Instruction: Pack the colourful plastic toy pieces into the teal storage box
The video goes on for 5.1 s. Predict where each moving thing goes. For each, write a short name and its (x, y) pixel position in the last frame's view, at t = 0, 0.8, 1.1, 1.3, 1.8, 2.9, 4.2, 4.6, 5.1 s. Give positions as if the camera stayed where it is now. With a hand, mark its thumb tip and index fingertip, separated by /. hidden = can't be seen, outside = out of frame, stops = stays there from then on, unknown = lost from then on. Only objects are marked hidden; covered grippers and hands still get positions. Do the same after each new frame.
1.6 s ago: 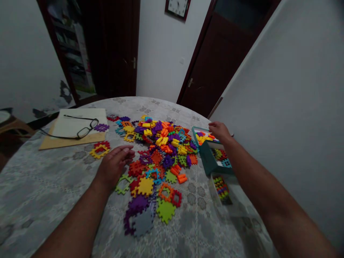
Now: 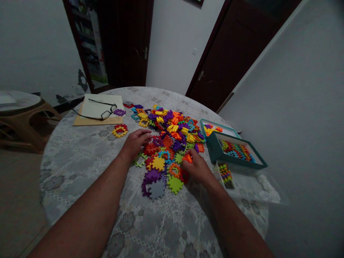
orange ridged block: (188, 158) (209, 126) (215, 128) (218, 129) stops
grey square tile: (157, 189) (157, 189) (157, 189) (157, 189) (159, 189) (184, 160) (182, 182) (183, 183) (182, 180)
lime green square tile: (175, 184) (175, 184) (175, 184) (175, 184) (175, 184) (175, 184) hidden (190, 173) (190, 172)
left hand: (152, 135)/(152, 133) (153, 134)/(151, 133) (152, 134)/(151, 133) (152, 135)/(151, 134) (153, 136)/(153, 134) (180, 161)/(181, 155) (174, 183)/(178, 182) (177, 183)/(179, 184) (178, 183)/(179, 182)
right hand: (185, 161)/(185, 158) (203, 130)/(204, 128) unknown

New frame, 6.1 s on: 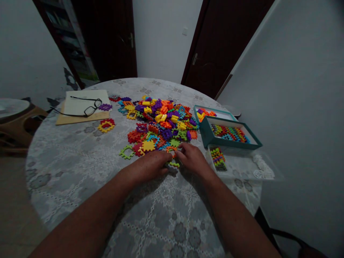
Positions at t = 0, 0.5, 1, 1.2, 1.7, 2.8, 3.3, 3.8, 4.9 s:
orange square frame: (172, 152) (175, 155) (180, 163) (173, 164) (173, 164) (174, 163) (173, 166) stops
lime green square tile: (175, 143) (175, 143) (175, 143) (175, 143) (175, 143) (175, 143) (175, 144) (175, 149) (171, 162)
left hand: (166, 170)/(169, 167) (166, 170)/(168, 165) (165, 170)/(170, 158) (166, 170)/(169, 164) (165, 170)/(167, 167) (165, 170)/(170, 160) (166, 172)/(166, 167) stops
right hand: (177, 153)/(178, 152) (181, 156)/(181, 154) (182, 166)/(182, 164) (181, 169)/(179, 166) (180, 161)/(177, 160) (184, 168)/(179, 167) (177, 151)/(176, 143) (178, 152)/(178, 151) (173, 172)/(169, 161)

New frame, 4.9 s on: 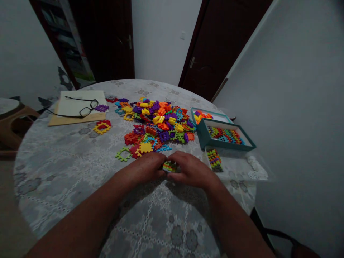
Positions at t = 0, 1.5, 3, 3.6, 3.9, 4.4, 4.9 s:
purple square tile: hidden hidden (155, 160) (155, 160) (156, 162) (163, 153) (169, 151)
purple square frame: hidden hidden (155, 164) (155, 164) (162, 160) (172, 154) (179, 147)
yellow square tile: (145, 148) (145, 148) hidden (147, 147) (151, 153) (156, 145) (153, 141)
left hand: (163, 172)/(164, 169) (163, 160)/(166, 157) (150, 141)/(152, 142) (143, 150)/(150, 143) (150, 157)/(154, 150) (155, 148)/(155, 152) (148, 138)/(151, 139)
right hand: (171, 174)/(167, 163) (216, 140)/(215, 124) unknown

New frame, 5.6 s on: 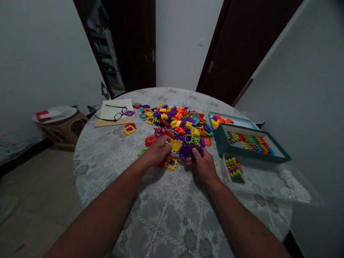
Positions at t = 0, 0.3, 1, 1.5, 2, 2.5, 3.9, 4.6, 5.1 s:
purple square tile: (185, 152) (185, 152) (184, 155) (183, 162) (186, 170) (187, 168) (185, 164) (191, 157) (189, 158)
purple square frame: (197, 150) (197, 151) (197, 152) (196, 160) (198, 155) (188, 163) (186, 160) (192, 154) (191, 155)
yellow square tile: (176, 145) (178, 149) (177, 151) (181, 156) (187, 166) (187, 164) (185, 162) (192, 156) (191, 156)
left hand: (173, 147)/(172, 143) (178, 152)/(179, 147) (181, 156)/(182, 152) (182, 161)/(184, 160) (182, 169)/(185, 168) (180, 168)/(185, 160) (180, 166)/(186, 159) (166, 168)/(173, 160) (172, 167)/(178, 157)
right hand: (192, 148)/(192, 151) (191, 148)/(191, 151) (189, 152)/(190, 152) (191, 162)/(187, 159) (198, 155)/(196, 158) (196, 173)/(186, 171) (194, 167)/(184, 164) (191, 160)/(190, 155) (190, 161)/(188, 158)

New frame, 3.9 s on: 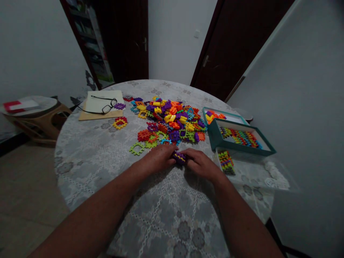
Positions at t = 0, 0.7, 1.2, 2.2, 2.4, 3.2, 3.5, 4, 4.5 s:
purple square tile: (180, 159) (185, 152) (183, 153) (177, 161) (178, 160) (178, 160) (178, 160) (177, 157) (182, 156)
purple square frame: (180, 155) (186, 149) (185, 150) (180, 157) (181, 156) (179, 156) (179, 156) (177, 154) (183, 153)
yellow square tile: (180, 157) (186, 151) (185, 151) (179, 157) (180, 157) (178, 159) (178, 159) (177, 156) (182, 155)
yellow square frame: hidden (166, 159) (169, 157) (170, 158) (172, 157) (177, 163) (177, 163) (177, 159) (182, 157)
left hand: (174, 162)/(180, 154) (160, 163)/(167, 156) (166, 162)/(172, 152) (169, 160)/(174, 153) (168, 158)/(174, 152) (169, 161)/(175, 156) (168, 161)/(175, 155) (170, 160)/(176, 154) (174, 160)/(181, 145)
right hand: (188, 162)/(178, 159) (185, 155)/(184, 150) (184, 156)/(182, 153) (180, 163)/(176, 157) (181, 162)/(175, 153) (180, 165)/(175, 154) (179, 165)/(175, 156) (178, 163)/(176, 156) (180, 161)/(181, 155)

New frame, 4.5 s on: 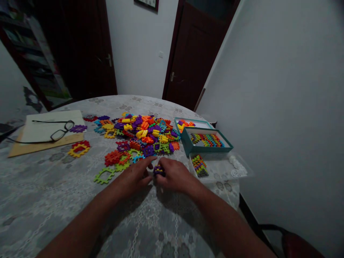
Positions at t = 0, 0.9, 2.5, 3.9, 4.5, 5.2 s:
yellow toothed frame: (79, 150) (79, 150) (69, 154) hidden hidden (147, 165)
red toothed frame: (82, 145) (82, 145) hidden (106, 152) (140, 165) (147, 167)
dark blue toothed piece: hidden hidden (138, 174) (138, 174) (163, 169) (164, 175)
left hand: (150, 179)/(156, 160) (148, 171)/(154, 162) (95, 148)/(98, 144) (110, 155)/(105, 152) (144, 168)/(145, 159) (142, 166)/(149, 157)
right hand: (158, 177)/(158, 171) (194, 143)/(197, 137) (194, 142)/(196, 146) (153, 178)/(148, 178) (162, 170)/(159, 165) (159, 179)/(156, 169)

